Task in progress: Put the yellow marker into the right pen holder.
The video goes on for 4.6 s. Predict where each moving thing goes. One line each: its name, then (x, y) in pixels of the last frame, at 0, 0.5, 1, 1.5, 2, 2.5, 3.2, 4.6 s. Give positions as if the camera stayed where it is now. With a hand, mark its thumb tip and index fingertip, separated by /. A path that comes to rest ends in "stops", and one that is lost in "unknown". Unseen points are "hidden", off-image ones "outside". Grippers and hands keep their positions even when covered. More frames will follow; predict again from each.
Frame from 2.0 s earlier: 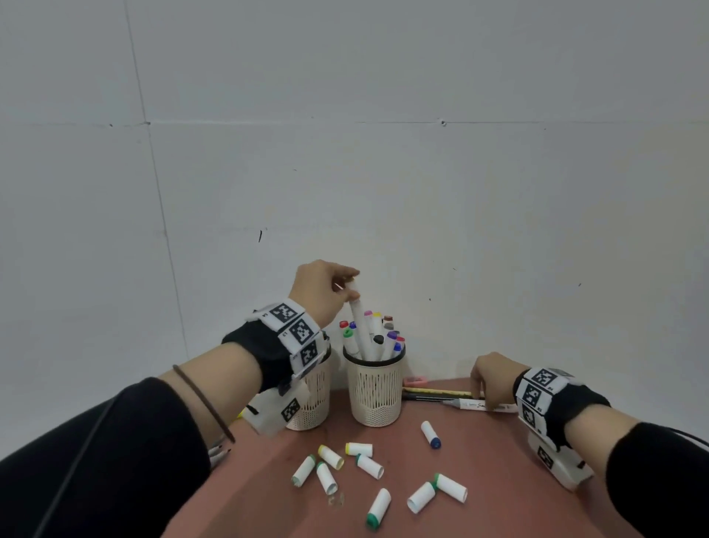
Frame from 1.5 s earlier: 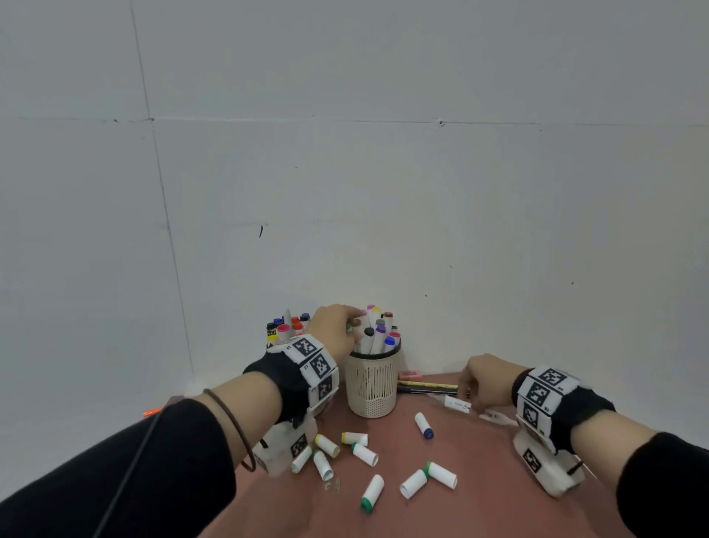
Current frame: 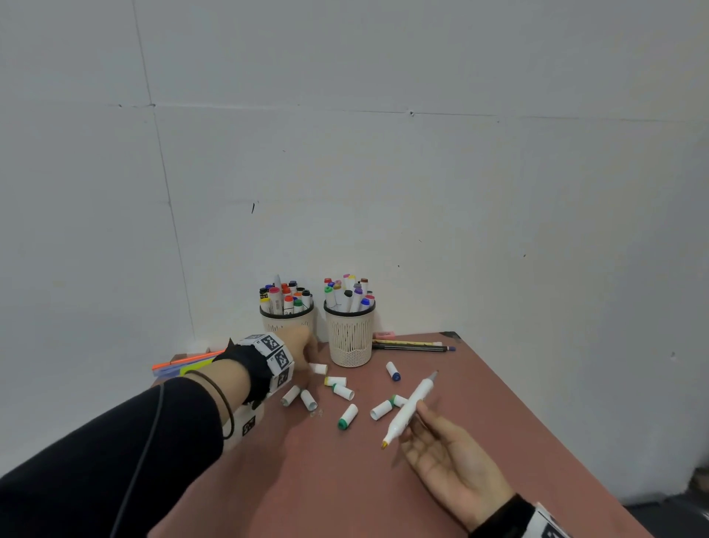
white dual-tip yellow marker: (409, 409) (409, 420) (387, 427) (388, 427) (359, 446) (352, 455) (347, 455) (276, 393)
white cap with yellow end: (317, 368) (303, 355) (303, 462) (323, 485) (304, 479) (293, 481) (289, 484) (238, 444)
left hand: (311, 371)/(314, 359) (300, 362)/(303, 348) (302, 471)/(300, 457) (318, 493)/(327, 480) (310, 488)/(315, 463) (308, 476)/(311, 461) (302, 480)/(308, 463) (253, 437)/(256, 429)
right hand: (413, 404)/(402, 400) (419, 430)/(404, 409) (386, 419)/(387, 418) (389, 422)/(389, 416) (364, 442)/(367, 429) (346, 460)/(349, 445) (335, 466)/(347, 439) (328, 374)/(327, 382)

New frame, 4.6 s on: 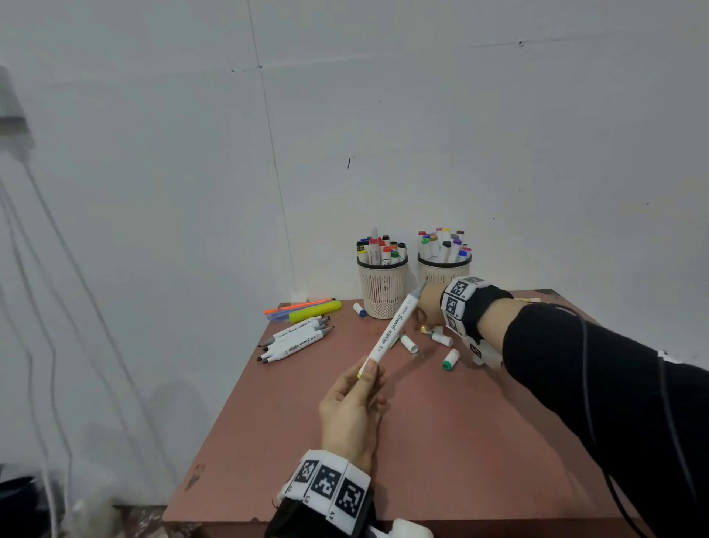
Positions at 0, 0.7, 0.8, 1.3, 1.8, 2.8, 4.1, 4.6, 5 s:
white dual-tip yellow marker: (392, 329) (396, 331) (397, 335) (420, 347) (451, 383) (446, 396) (465, 196) (454, 219) (443, 241)
white cap with yellow end: (366, 369) (368, 370) (369, 369) (381, 373) (403, 388) (390, 385) hidden hidden hidden
white cap with yellow end: (431, 329) (457, 300) (471, 309) (533, 368) (544, 371) (500, 406) (478, 171) (458, 200) (445, 231)
left hand: (375, 366)/(376, 360) (376, 366)/(376, 361) (377, 366)/(377, 361) (390, 371)/(389, 362) (410, 386)/(414, 379) (399, 385)/(402, 378) (306, 333)/(309, 321) (306, 350)/(317, 337) (312, 347)/(329, 341)
right hand: (427, 322)/(425, 330) (460, 293)/(446, 289) (474, 303)/(463, 294) (534, 372)/(541, 356) (542, 375)/(556, 362) (498, 416)/(517, 408) (481, 173)/(468, 163) (462, 200)/(454, 192) (447, 227)/(441, 219)

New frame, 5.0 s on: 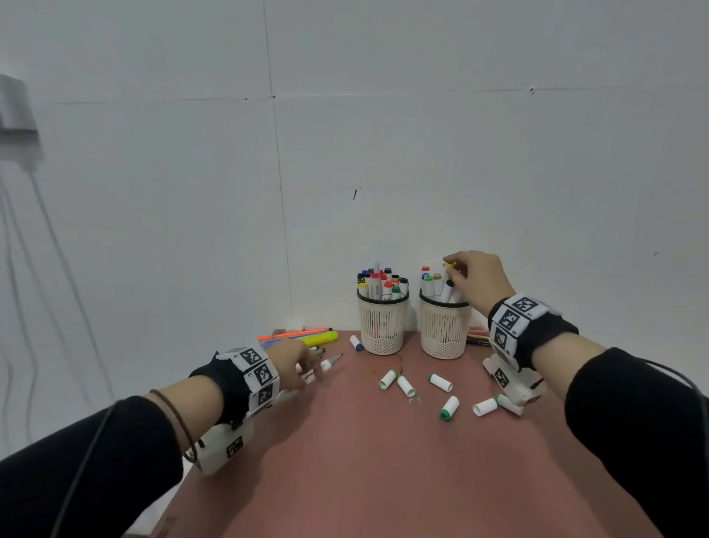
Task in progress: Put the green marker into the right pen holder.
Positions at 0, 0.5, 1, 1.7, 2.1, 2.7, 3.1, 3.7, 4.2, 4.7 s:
white dual-tip green marker: (319, 371) (351, 335) (360, 374) (374, 442) (363, 434) (361, 433) (356, 431) (348, 428) (357, 430) (374, 441)
white cap with blue end: (493, 370) (493, 370) (493, 370) (492, 370) (492, 371) (498, 371) (475, 388) (429, 445) (416, 466) (416, 474)
left hand: (303, 384)/(322, 377) (349, 339)/(363, 321) (361, 372)/(366, 349) (372, 442)/(370, 422) (365, 436)/(360, 413) (368, 426)/(363, 412) (359, 425)/(355, 408) (351, 418)/(346, 404) (366, 425)/(360, 410) (375, 436)/(374, 413)
right hand: (451, 266)/(445, 257) (443, 284)/(446, 281) (467, 350)/(446, 343) (486, 379)/(469, 385) (504, 364)/(485, 362) (509, 381)/(495, 376) (486, 405)/(469, 380) (429, 468)/(424, 439) (415, 489)/(410, 456) (412, 491)/(408, 464)

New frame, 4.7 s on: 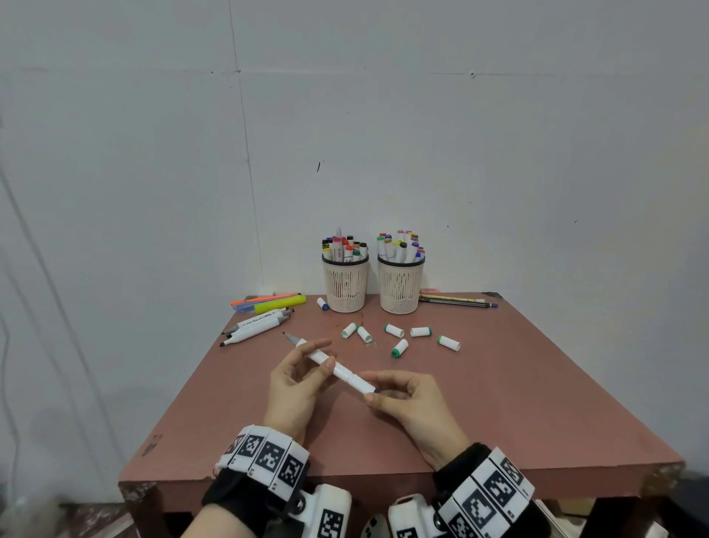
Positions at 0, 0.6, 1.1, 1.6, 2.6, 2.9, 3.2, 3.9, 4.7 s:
white dual-tip green marker: (331, 365) (338, 372) (339, 378) (337, 378) (311, 358) (321, 359) (321, 359) (324, 358) (316, 357)
white cap with blue end: (364, 386) (364, 402) (362, 410) (360, 411) (424, 352) (415, 350) stops
white cap with green end: (399, 348) (399, 348) (399, 348) (399, 348) (399, 348) (399, 348) (393, 345) (414, 323) (365, 379)
left hand: (333, 363)/(332, 344) (349, 380)/(344, 354) (352, 389)/(337, 368) (345, 387)/(338, 372) (328, 365)/(319, 345) (336, 369)/(331, 351) (338, 368)/(332, 351) (338, 363)/(330, 344) (331, 361)/(321, 343)
right hand: (361, 399)/(358, 378) (362, 426)/(357, 390) (363, 438)/(366, 405) (364, 439)/(377, 402) (432, 355)/(422, 347) (415, 341)/(390, 329) (397, 351)/(387, 343) (411, 323)/(410, 308) (363, 385)/(369, 376)

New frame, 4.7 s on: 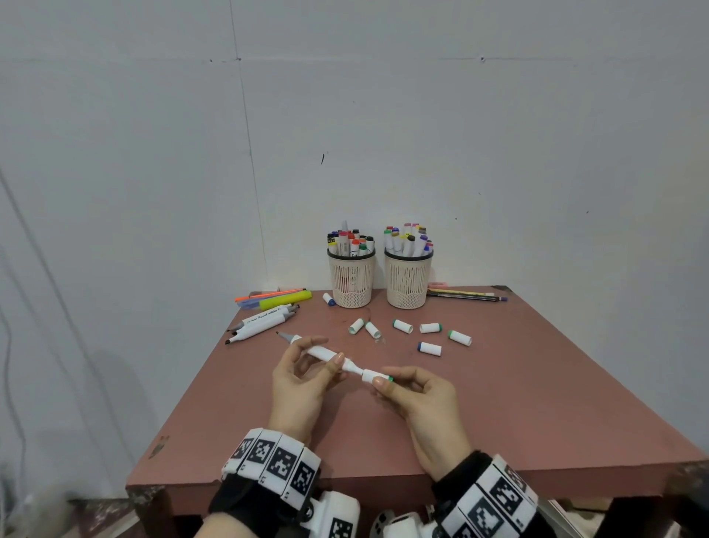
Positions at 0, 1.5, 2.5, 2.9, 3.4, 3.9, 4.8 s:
white dual-tip green marker: (325, 355) (344, 368) (342, 360) (341, 360) (348, 346) (367, 360) (392, 382)
white cap with green end: (377, 377) (355, 400) (359, 395) (351, 397) hidden hidden hidden
white cap with green end: (430, 327) (430, 327) (430, 327) (430, 327) (415, 297) (436, 353) (427, 369)
left hand: (341, 359)/(330, 341) (344, 358)/(333, 358) (343, 353)/(330, 344) (343, 354)/(333, 344) (345, 352)/(346, 341) (366, 375)/(366, 354) (380, 397)/(383, 380)
right hand: (375, 384)/(380, 374) (399, 363)/(396, 341) (452, 322)/(436, 324) (435, 329)/(436, 323) (421, 302)/(413, 287) (440, 353)/(438, 335) (423, 370)/(421, 353)

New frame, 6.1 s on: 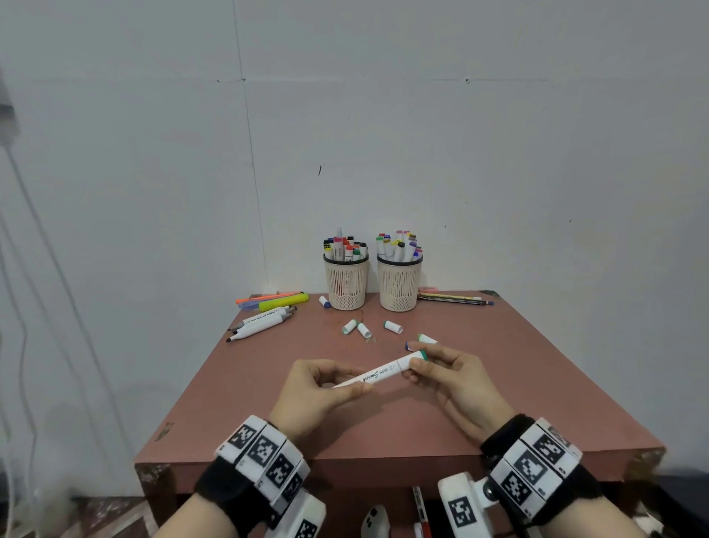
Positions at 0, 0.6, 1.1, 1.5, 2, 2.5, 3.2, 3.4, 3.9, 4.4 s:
white dual-tip green marker: (381, 372) (384, 222) (412, 205) (406, 231) (397, 242) hidden hidden hidden hidden hidden
white cap with green end: (414, 358) (412, 199) (416, 185) (407, 219) hidden hidden hidden hidden hidden hidden
white dual-tip green marker: hidden hidden hidden hidden (288, 295) (312, 276) (345, 368) (347, 367) (339, 362) (331, 355)
white cap with light green end: (428, 339) (428, 339) (428, 339) (428, 339) (428, 339) (428, 339) (428, 339) (432, 341) (404, 313) (382, 344)
left hand: (369, 389)/(368, 375) (292, 298)/(292, 289) (268, 323)/(278, 315) (276, 336)/(282, 326) (293, 296)/(302, 287) (312, 269)/(316, 258) (341, 360)/(340, 346) (343, 358)/(342, 344) (335, 356)/(337, 339) (328, 349)/(328, 337)
right hand: (415, 363)/(407, 347) (409, 205)/(403, 185) (421, 185)/(410, 177) (407, 217)/(407, 213) (399, 232)/(395, 237) (411, 259)/(398, 260) (428, 335)/(414, 334) (438, 339)/(421, 336) (413, 316)/(390, 303) (377, 353)/(383, 332)

